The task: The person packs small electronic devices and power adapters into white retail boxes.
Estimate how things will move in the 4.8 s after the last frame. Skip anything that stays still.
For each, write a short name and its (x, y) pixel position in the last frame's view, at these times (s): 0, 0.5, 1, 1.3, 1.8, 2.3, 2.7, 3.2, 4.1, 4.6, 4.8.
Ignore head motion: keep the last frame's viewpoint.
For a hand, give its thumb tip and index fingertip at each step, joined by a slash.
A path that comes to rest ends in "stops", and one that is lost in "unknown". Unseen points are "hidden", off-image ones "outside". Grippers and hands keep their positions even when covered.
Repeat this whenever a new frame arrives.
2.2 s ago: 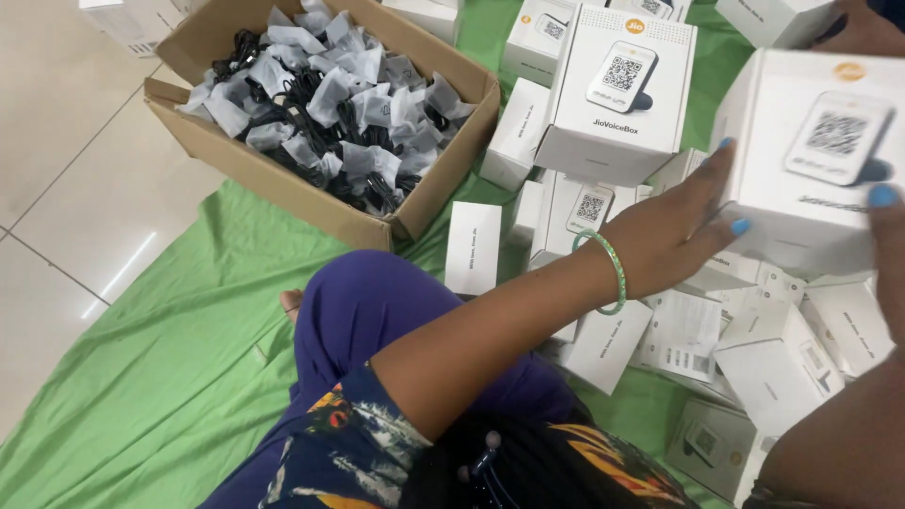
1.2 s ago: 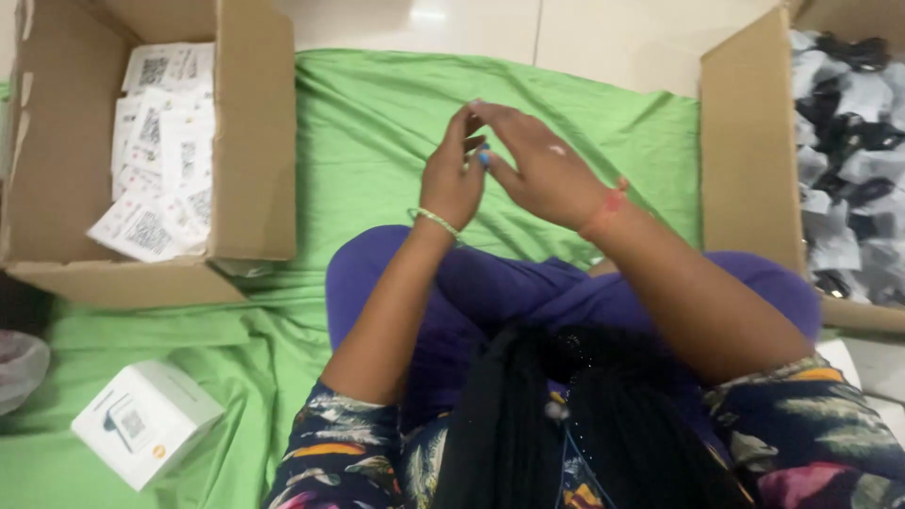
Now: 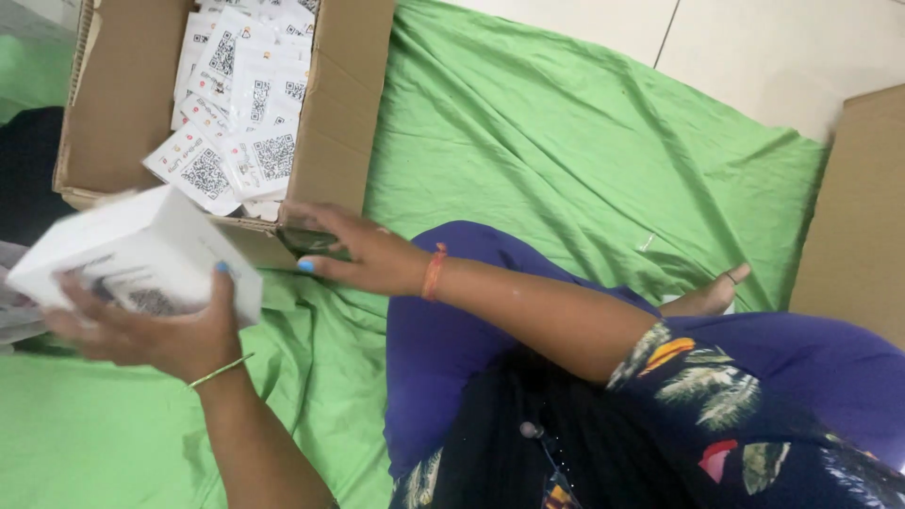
white JioVoiceBox retail box: (139, 266) (571, 118) (598, 111) (591, 114) (593, 114) (596, 105) (596, 105) (600, 101) (593, 109) stops
left hand: (211, 283)/(64, 284) (554, 179)/(634, 109) (555, 190)/(585, 115) (554, 181)/(583, 118) (565, 192)/(581, 108) (569, 145)/(593, 105) (573, 134)/(595, 94) (579, 140)/(582, 80) stops
right hand: (306, 266)/(288, 203) (602, 153)/(636, 93) (609, 148)/(594, 157) (617, 154)/(604, 172) (670, 131)/(648, 132) (675, 131)/(635, 128) (586, 185)/(585, 167) (606, 161)/(606, 118) (557, 141)/(572, 96) (557, 141)/(569, 108) (560, 140)/(571, 110)

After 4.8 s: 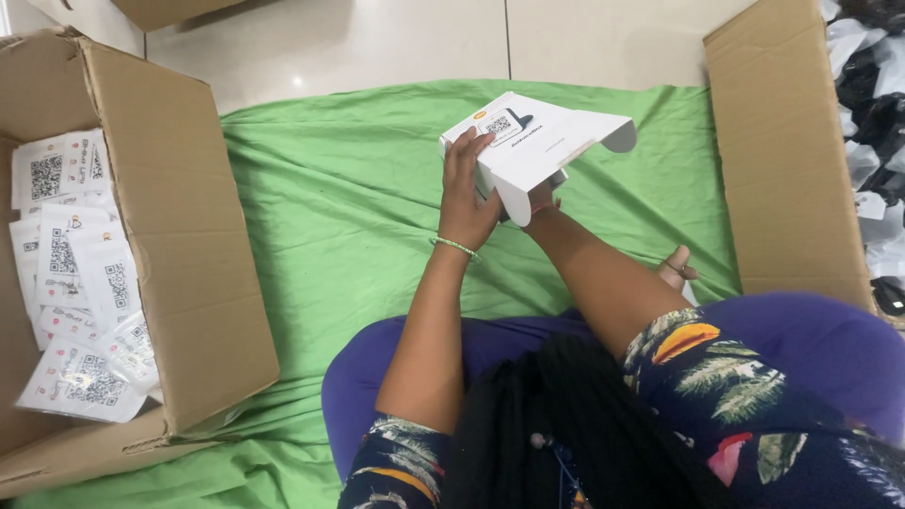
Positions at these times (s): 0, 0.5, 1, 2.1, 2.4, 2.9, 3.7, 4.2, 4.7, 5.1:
white JioVoiceBox retail box: (509, 144) (512, 157) (522, 147) (522, 147) (522, 147) (516, 168) (531, 169) (532, 172) (533, 131) (523, 146)
wrapped power adapter with black cable: hidden (541, 198) (638, 134) hidden hidden hidden hidden hidden hidden hidden
left hand: (500, 185)/(491, 136) (489, 187)/(489, 140) (456, 186)/(481, 171) outside (555, 155)/(546, 118) (504, 209)/(478, 180) (479, 177)/(476, 158) (478, 185)/(476, 161) (504, 201)/(482, 152) (494, 188)/(477, 150)
right hand: (491, 177)/(491, 144) (542, 206)/(536, 172) (650, 153)/(641, 93) outside (690, 66)/(718, 13) (583, 219)/(552, 161) (596, 181)/(563, 149) (570, 246)/(558, 159) (582, 169)/(569, 143) (582, 186)/(559, 161)

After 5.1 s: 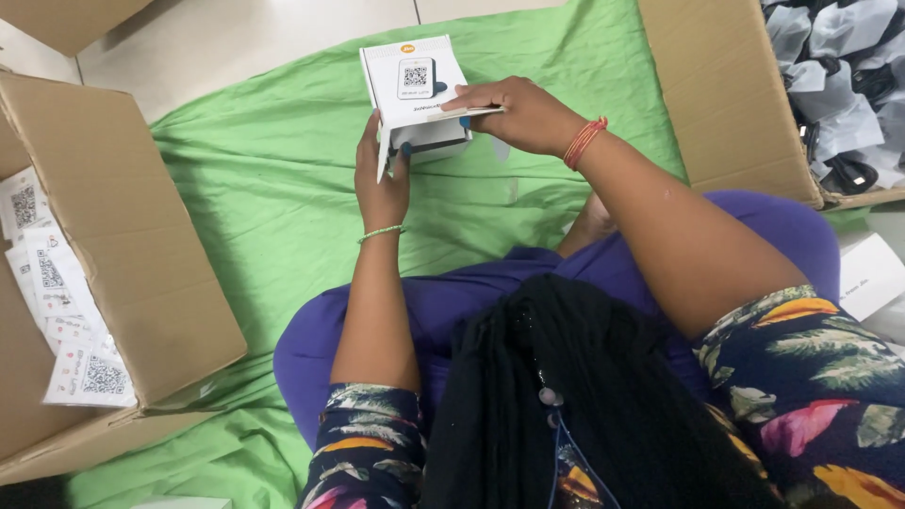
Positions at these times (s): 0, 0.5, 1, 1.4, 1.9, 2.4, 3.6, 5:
white JioVoiceBox retail box: (419, 99) (407, 119) (401, 115) (400, 112) (403, 124) (414, 134) (412, 140) (428, 163)
left hand: (405, 150)/(374, 113) (393, 143)/(384, 115) (392, 149)/(385, 118) (392, 158)/(378, 121) (391, 196)/(406, 133) (396, 165)/(374, 125) (363, 143)/(367, 132) (404, 160)/(402, 172)
right hand: (474, 128)/(444, 106) (445, 182)/(465, 148) (414, 151)/(409, 139) (412, 163)/(405, 145) (463, 171)/(450, 173) (475, 204)/(451, 118) (453, 117)/(463, 123) (446, 169)/(470, 98)

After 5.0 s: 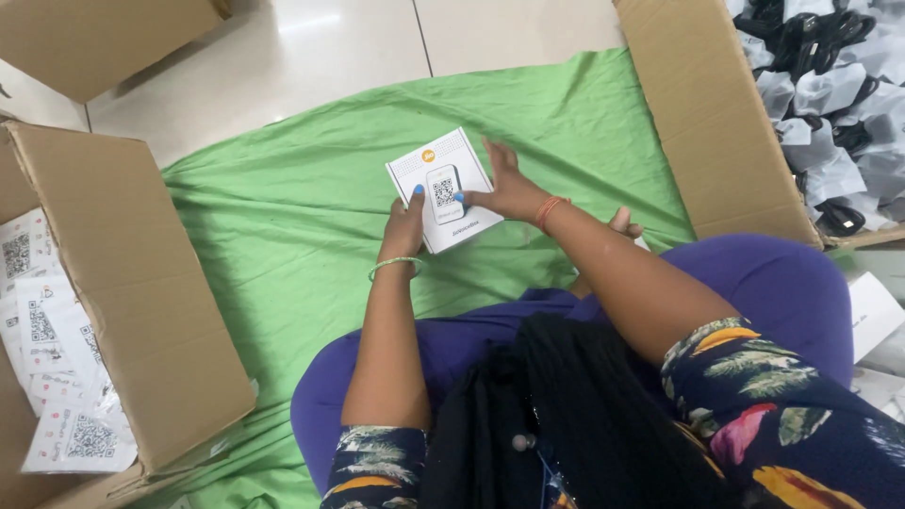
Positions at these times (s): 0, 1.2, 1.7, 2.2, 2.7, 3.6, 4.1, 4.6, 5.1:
white JioVoiceBox retail box: (445, 192) outside outside outside hidden hidden hidden hidden hidden
white JioVoiceBox retail box: hidden hidden hidden hidden outside outside outside outside (340, 227)
left hand: (419, 189)/(413, 200) outside outside outside (463, 170)/(438, 122) outside outside outside (367, 234)/(294, 242)
right hand: (461, 198)/(485, 133) outside outside outside (479, 193)/(454, 146) outside outside/(217, 505) outside/(184, 466) (414, 182)/(422, 127)

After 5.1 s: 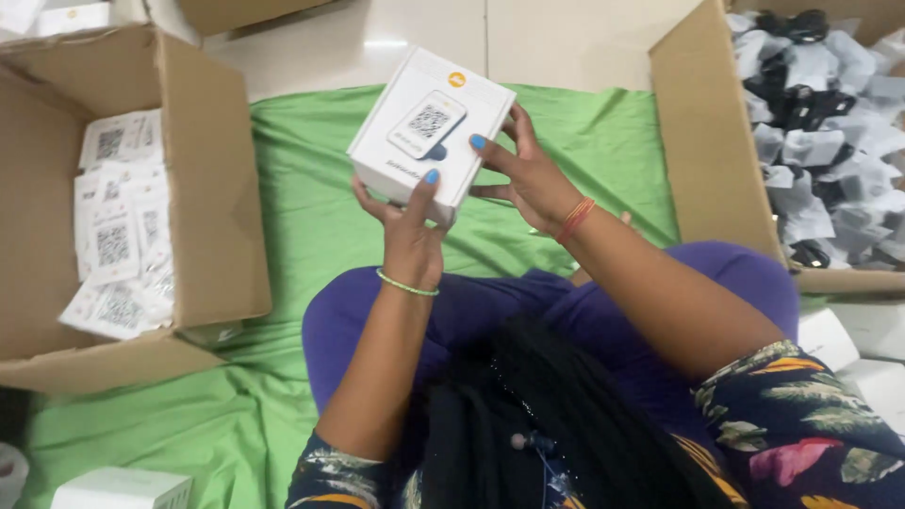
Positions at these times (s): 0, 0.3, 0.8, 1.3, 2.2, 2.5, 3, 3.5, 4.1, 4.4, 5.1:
white JioVoiceBox retail box: (431, 134) (501, 122) (463, 143) (469, 140) (477, 160) (476, 157) (487, 167) (490, 165) (492, 162) (493, 165) (485, 161)
left hand: (426, 181)/(353, 180) (432, 158)/(438, 164) (449, 183)/(437, 188) (445, 166)/(442, 175) (460, 178)/(458, 148) (455, 160)/(448, 135) (461, 151)/(459, 136) (461, 150)/(459, 139) (468, 163)/(461, 143) (470, 163)/(462, 143) (459, 171)/(466, 140)
right hand: (481, 142)/(496, 100) (546, 111)/(553, 84) (504, 205)/(485, 150) (516, 193)/(491, 134) (505, 161)/(532, 132) (509, 173)/(502, 166) (485, 232)/(487, 224) (481, 199)/(472, 181) (472, 179)/(477, 160) (471, 187)/(476, 161) (480, 202)/(497, 169)

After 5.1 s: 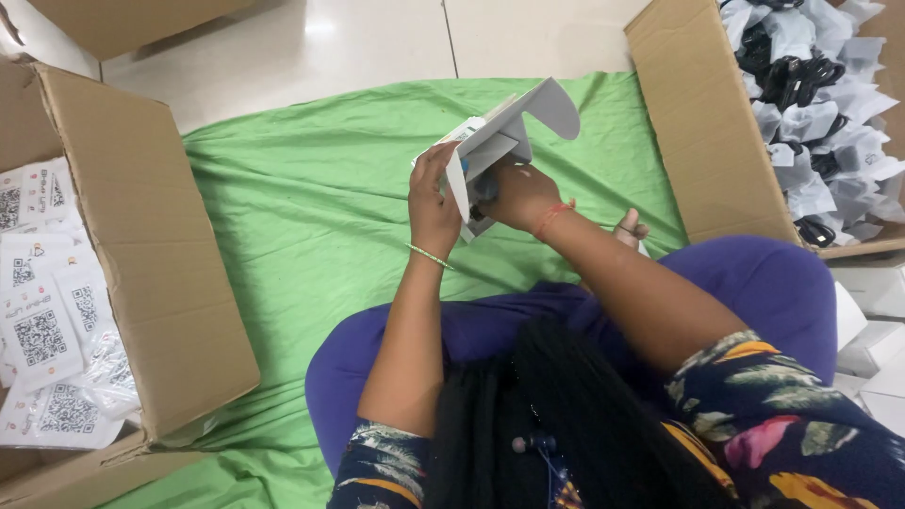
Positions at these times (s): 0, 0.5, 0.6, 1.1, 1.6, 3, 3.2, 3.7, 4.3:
white JioVoiceBox retail box: (478, 161) (476, 164) (476, 160) (476, 157) (476, 157) (484, 202) (486, 204) (495, 189) (498, 183)
wrapped power adapter with black cable: (485, 189) (574, 168) (583, 150) (666, 44) outside hidden hidden hidden hidden
left hand: (455, 178)/(460, 145) (474, 185)/(468, 145) (480, 200)/(482, 148) (645, 49)/(629, 21) outside (489, 277)/(472, 200) (483, 248)/(445, 189) (472, 201)/(450, 168) (465, 190)/(458, 171)
right hand: (478, 206)/(490, 168) (568, 181)/(549, 152) (589, 157)/(561, 129) (689, 30)/(672, 20) outside (540, 215)/(521, 195) (538, 233)/(517, 180) (557, 191)/(535, 150) (555, 183)/(542, 154)

